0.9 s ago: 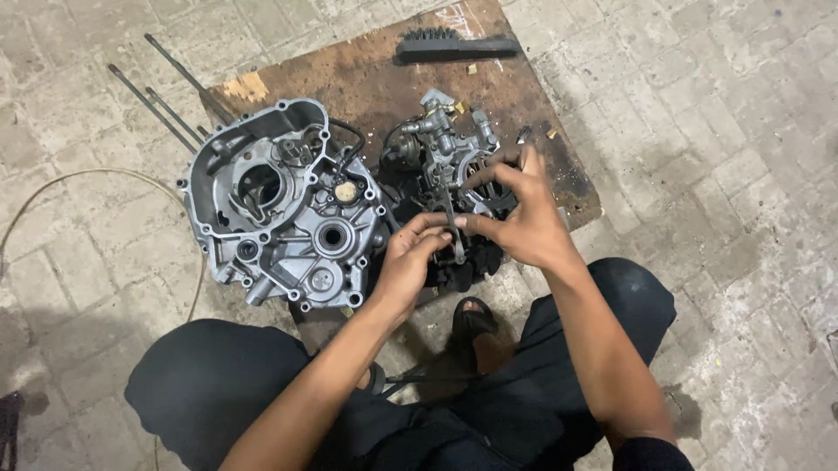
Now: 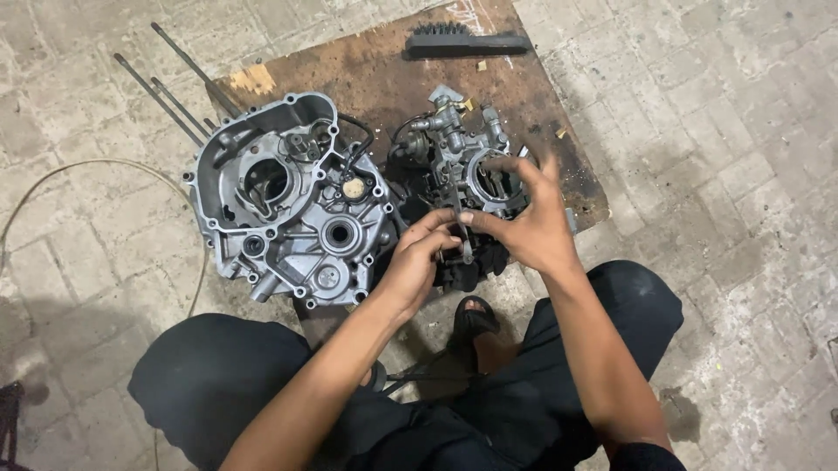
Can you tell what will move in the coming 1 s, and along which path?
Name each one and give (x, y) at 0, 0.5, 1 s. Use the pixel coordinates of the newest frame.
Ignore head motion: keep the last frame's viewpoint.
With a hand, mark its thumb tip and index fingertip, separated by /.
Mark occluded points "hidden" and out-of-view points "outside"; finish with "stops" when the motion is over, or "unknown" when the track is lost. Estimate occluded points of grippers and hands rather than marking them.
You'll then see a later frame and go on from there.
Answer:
left hand: (452, 244)/(465, 217) (446, 257)/(461, 221) (467, 262)/(460, 217)
right hand: (456, 223)/(485, 167) (460, 225)/(466, 216) (494, 205)/(492, 206)

